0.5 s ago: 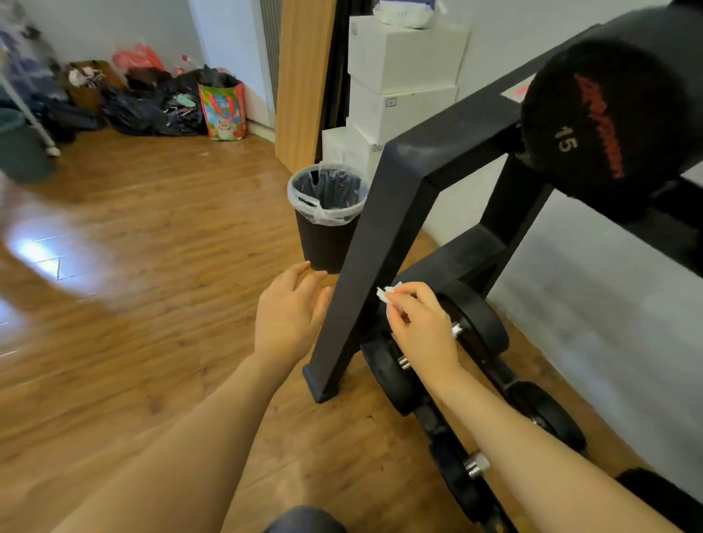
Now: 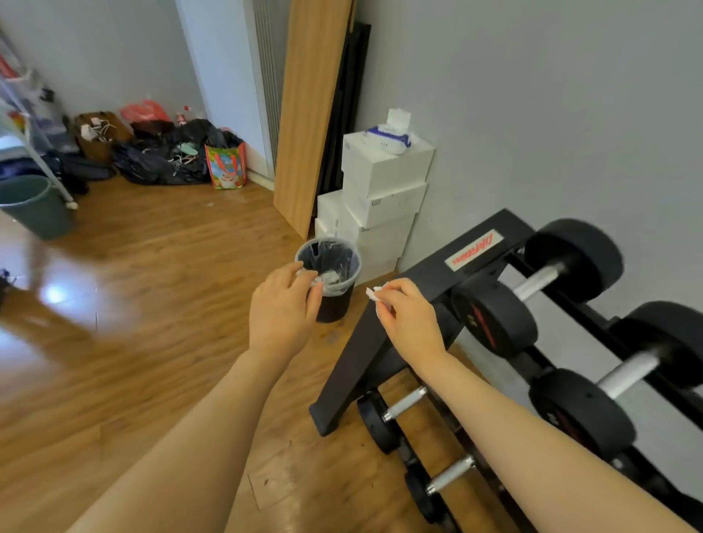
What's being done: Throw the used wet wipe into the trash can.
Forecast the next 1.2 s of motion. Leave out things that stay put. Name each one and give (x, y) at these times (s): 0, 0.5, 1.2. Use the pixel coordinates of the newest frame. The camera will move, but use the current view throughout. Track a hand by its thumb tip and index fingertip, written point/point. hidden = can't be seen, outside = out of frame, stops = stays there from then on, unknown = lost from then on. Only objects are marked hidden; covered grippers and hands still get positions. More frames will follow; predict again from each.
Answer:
crumpled white wet wipe: (373, 293) (352, 209) (310, 164)
left hand: (315, 283)/(310, 279) (274, 200)/(271, 198) (276, 144)/(278, 152)
right hand: (380, 301)/(377, 293) (355, 215)/(356, 211) (309, 165)/(307, 167)

